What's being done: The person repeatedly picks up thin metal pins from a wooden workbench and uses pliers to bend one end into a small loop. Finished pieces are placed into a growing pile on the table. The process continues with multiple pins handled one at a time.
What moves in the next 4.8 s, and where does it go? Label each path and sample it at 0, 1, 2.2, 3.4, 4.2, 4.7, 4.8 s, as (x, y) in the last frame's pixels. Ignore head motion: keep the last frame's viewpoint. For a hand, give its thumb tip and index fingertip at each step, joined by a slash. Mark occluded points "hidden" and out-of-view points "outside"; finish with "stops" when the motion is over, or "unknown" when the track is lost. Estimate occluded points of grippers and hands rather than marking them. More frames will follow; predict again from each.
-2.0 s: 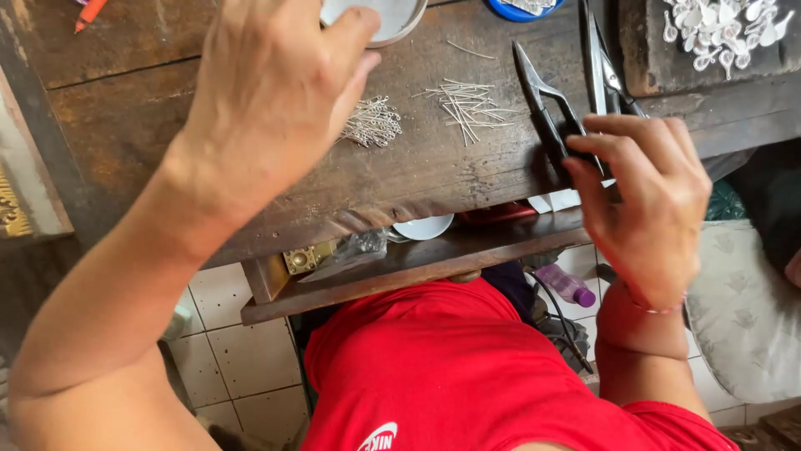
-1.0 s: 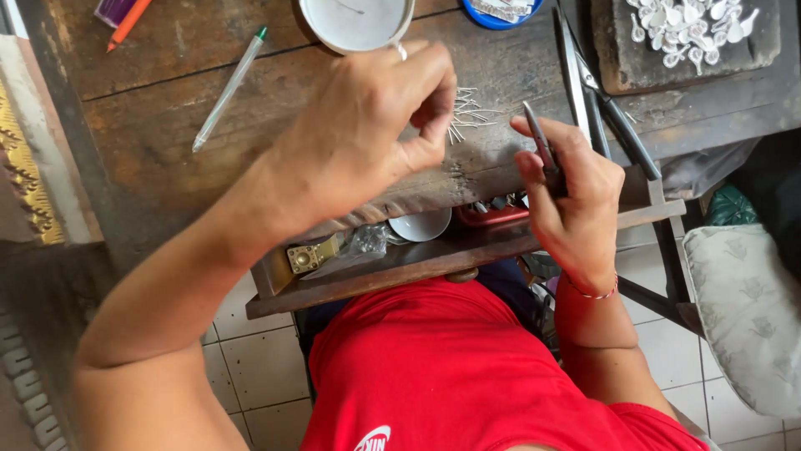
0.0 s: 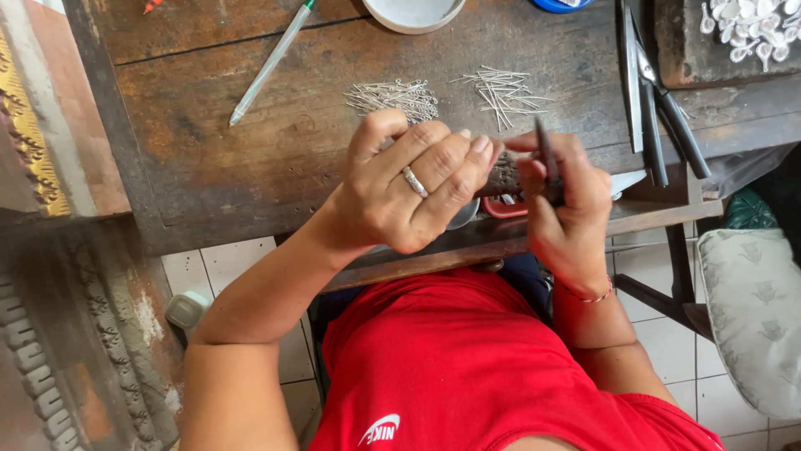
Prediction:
black-handled pliers: (548, 158) (555, 172) (514, 196) (528, 196) (527, 207) stops
thin metal pin: hidden (514, 145) (492, 153) (482, 174) (480, 182) (484, 184) (488, 194)
left hand: (498, 147)/(487, 153) (492, 161)/(485, 153) (478, 161)/(474, 155) (489, 182)/(487, 182) (492, 181)/(487, 184) (490, 187)/(486, 187) (494, 194)/(488, 197)
right hand: (528, 160)/(513, 146) (523, 174)/(504, 192) (513, 221)/(479, 244) (505, 200)/(493, 194) (504, 227)/(483, 226) (502, 216)/(483, 212) (506, 232)/(481, 230)

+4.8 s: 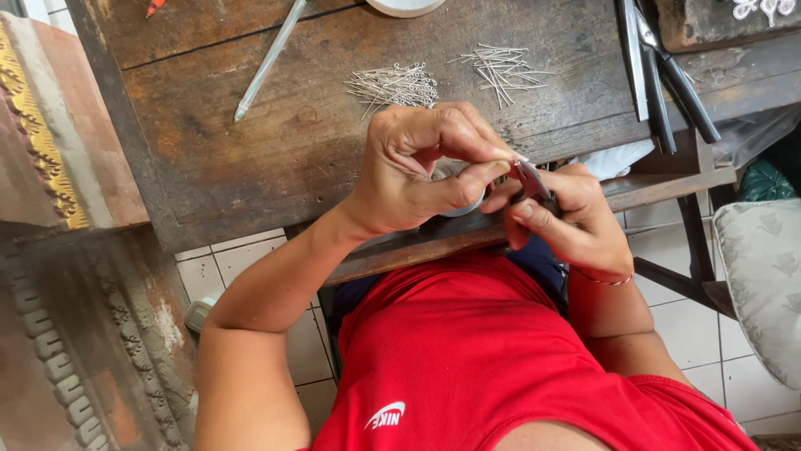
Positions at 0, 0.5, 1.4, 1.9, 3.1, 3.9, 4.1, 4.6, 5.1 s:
black-handled pliers: (534, 185) (547, 196) (547, 168) (549, 171) (533, 154) (576, 132) (550, 138) (516, 146) (515, 146)
thin metal pin: (496, 162) (503, 177) (503, 144) (500, 142) (490, 141) (489, 112) (487, 113) (479, 120) (479, 120)
left hand: (502, 165)/(497, 168) (509, 181)/(516, 181) (503, 149)/(509, 141) (504, 152)/(495, 148) (496, 154)/(497, 143) (482, 127)/(486, 116) (483, 128)/(487, 121) stops
right hand: (517, 207)/(491, 208) (527, 212)/(512, 211) (561, 166)/(548, 118) (527, 164)/(514, 141) (500, 152)/(521, 103) (558, 114)/(548, 85) (539, 131)/(527, 103) (520, 137)/(510, 102) (534, 131)/(515, 99)

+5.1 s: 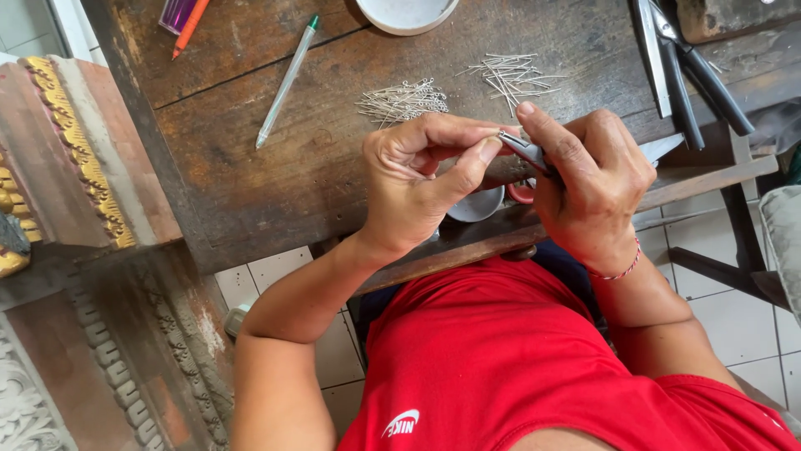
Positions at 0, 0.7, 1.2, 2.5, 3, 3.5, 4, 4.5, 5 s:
black-handled pliers: (531, 154) (529, 162) (560, 158) (550, 156) (555, 171) (554, 168) (554, 165) (535, 176) (531, 176)
thin metal pin: (492, 134) (497, 139) (503, 137) (509, 136) (521, 156) (517, 153) (516, 141) (506, 151) (500, 151)
left hand: (494, 148)/(495, 142) (497, 159)/(499, 152) (498, 151)/(502, 146) (501, 143)/(510, 149) (510, 164)/(514, 164) (504, 155)/(514, 161) (503, 146)/(512, 153) (501, 159)/(506, 158) (497, 159)/(497, 162)
right hand: (550, 138)/(527, 109) (537, 159)/(523, 125) (548, 154)/(531, 129) (562, 137)/(534, 120) (538, 159)/(536, 145) (575, 152)/(540, 131) (543, 162)/(532, 151) (513, 186)/(500, 175) (514, 178)/(509, 178)

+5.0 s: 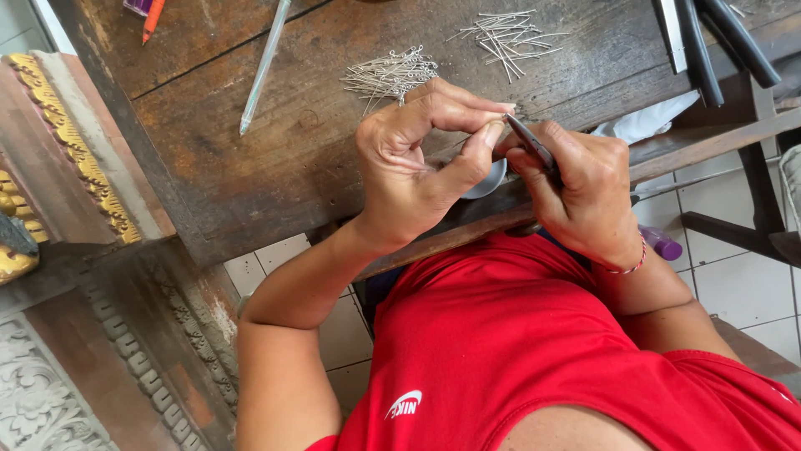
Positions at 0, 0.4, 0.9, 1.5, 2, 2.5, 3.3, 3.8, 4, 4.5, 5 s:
black-handled pliers: (533, 144) (549, 130) (542, 124) (546, 124) (553, 133) (539, 137) (542, 130) (531, 131) (529, 131) (531, 125) (592, 146)
thin metal pin: (498, 118) (505, 101) (498, 99) (503, 103) (513, 112) (513, 121) (494, 114) (491, 119) (489, 119) (486, 109) (460, 50)
left hand: (494, 127)/(494, 130) (490, 111)/(494, 118) (487, 106)/(498, 113) (488, 109)/(500, 119) (492, 121)/(503, 123) (500, 140)/(508, 135) (488, 127)/(490, 127) (491, 136)/(495, 135) (491, 134)/(496, 133) (491, 125)/(497, 120) (454, 61)/(457, 60)
right hand: (516, 147)/(510, 148) (541, 127)/(531, 110) (531, 113)/(523, 94) (530, 105)/(526, 83) (536, 125)/(537, 120) (534, 131)/(534, 103) (532, 138)/(537, 84) (548, 113)/(537, 61) (553, 109)/(533, 63) (563, 113)/(531, 61) (597, 134)/(580, 94)

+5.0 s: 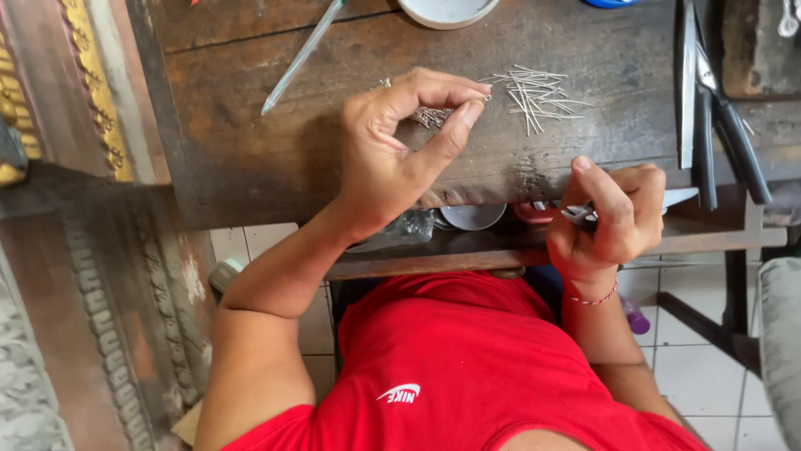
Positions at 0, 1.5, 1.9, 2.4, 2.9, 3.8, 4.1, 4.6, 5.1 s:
black-handled pliers: (583, 214) (559, 216) (559, 219) (552, 219) (551, 221) (551, 210) (545, 204) (609, 170) (581, 134)
thin metal pin: hidden hidden hidden hidden hidden (497, 140) (498, 143) (544, 109) (494, 107)
left hand: (474, 107)/(477, 108) (548, 86)/(523, 124) (519, 40)/(501, 54) (532, 102)/(519, 67) (499, 69)/(497, 57) (490, 169)/(494, 111) (492, 158)/(492, 121) (534, 112)/(509, 102) (467, 108)/(458, 120)
right hand: (591, 204)/(583, 165) (557, 189)/(560, 166) (572, 191)/(561, 171) (563, 190)/(553, 170) (560, 192)/(554, 170) (573, 196)/(553, 164) (562, 175)/(550, 158) (573, 166)/(599, 142) (575, 123)/(564, 84)

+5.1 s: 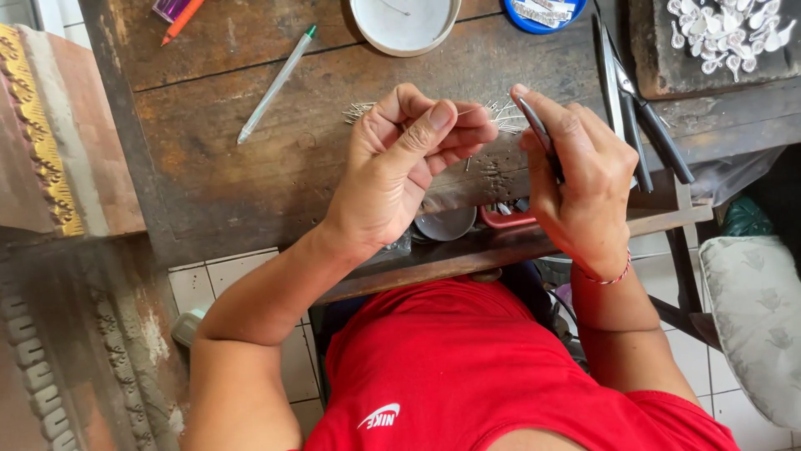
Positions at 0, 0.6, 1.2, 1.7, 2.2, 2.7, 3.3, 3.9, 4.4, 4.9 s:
black-handled pliers: (542, 133) (540, 138) (582, 138) (523, 158) (518, 178) (512, 191) (508, 192) (523, 183) (516, 186) (518, 201)
thin metal pin: (468, 113) (490, 123) (538, 99) (484, 141) (456, 151) (459, 161) (456, 164) (471, 157) (458, 160) (466, 177)
left hand: (444, 115)/(437, 127) (468, 135)/(457, 125) (439, 130)/(426, 149) (482, 149)/(480, 139) (474, 160)/(470, 154) (479, 170)/(478, 163) (477, 166)/(462, 172) (483, 166)/(480, 163) (478, 166)/(474, 162) (485, 181)/(475, 180)
right hand: (535, 125)/(522, 91) (531, 126)/(517, 106) (556, 118)/(559, 99) (506, 155)/(499, 132) (494, 195)/(472, 185) (501, 221)/(472, 231) (500, 221)/(489, 233) (497, 198)/(482, 202) (488, 195)/(477, 175) (494, 220)/(480, 222)

